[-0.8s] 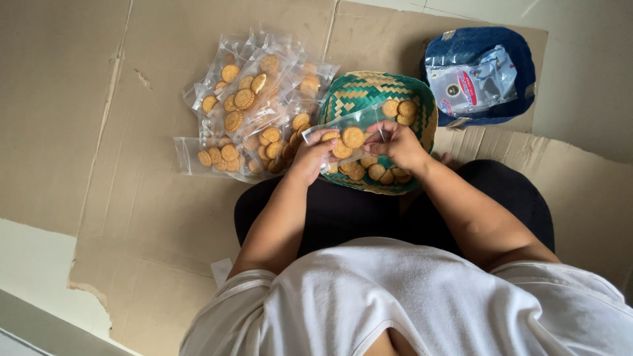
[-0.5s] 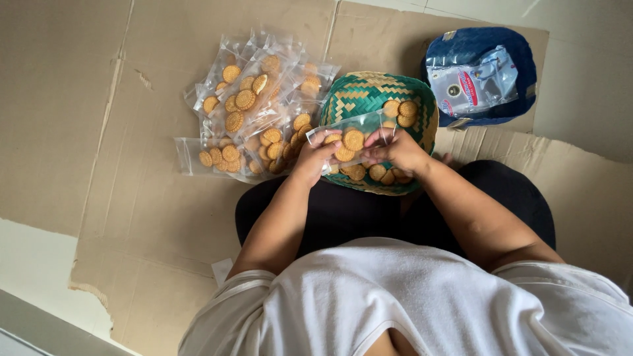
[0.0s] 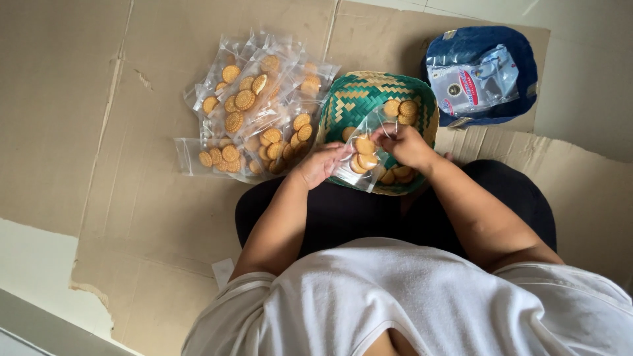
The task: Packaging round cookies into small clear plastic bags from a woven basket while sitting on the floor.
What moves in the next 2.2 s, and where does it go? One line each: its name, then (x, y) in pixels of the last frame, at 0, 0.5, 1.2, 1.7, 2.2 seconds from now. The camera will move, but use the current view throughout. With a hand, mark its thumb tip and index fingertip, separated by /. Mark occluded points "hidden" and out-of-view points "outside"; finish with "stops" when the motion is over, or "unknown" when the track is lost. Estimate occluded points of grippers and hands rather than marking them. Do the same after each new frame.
small clear plastic bag of cookies: (364, 153) (354, 129) (362, 140) (368, 157) (364, 160)
left hand: (341, 151)/(348, 150) (346, 148)/(339, 141) (351, 157)/(352, 147) (352, 165)/(356, 159) (358, 173)/(354, 172)
right hand: (379, 144)/(371, 141) (370, 140)/(379, 116) (379, 131)/(385, 112) (386, 167)/(378, 162) (383, 166)/(368, 153)

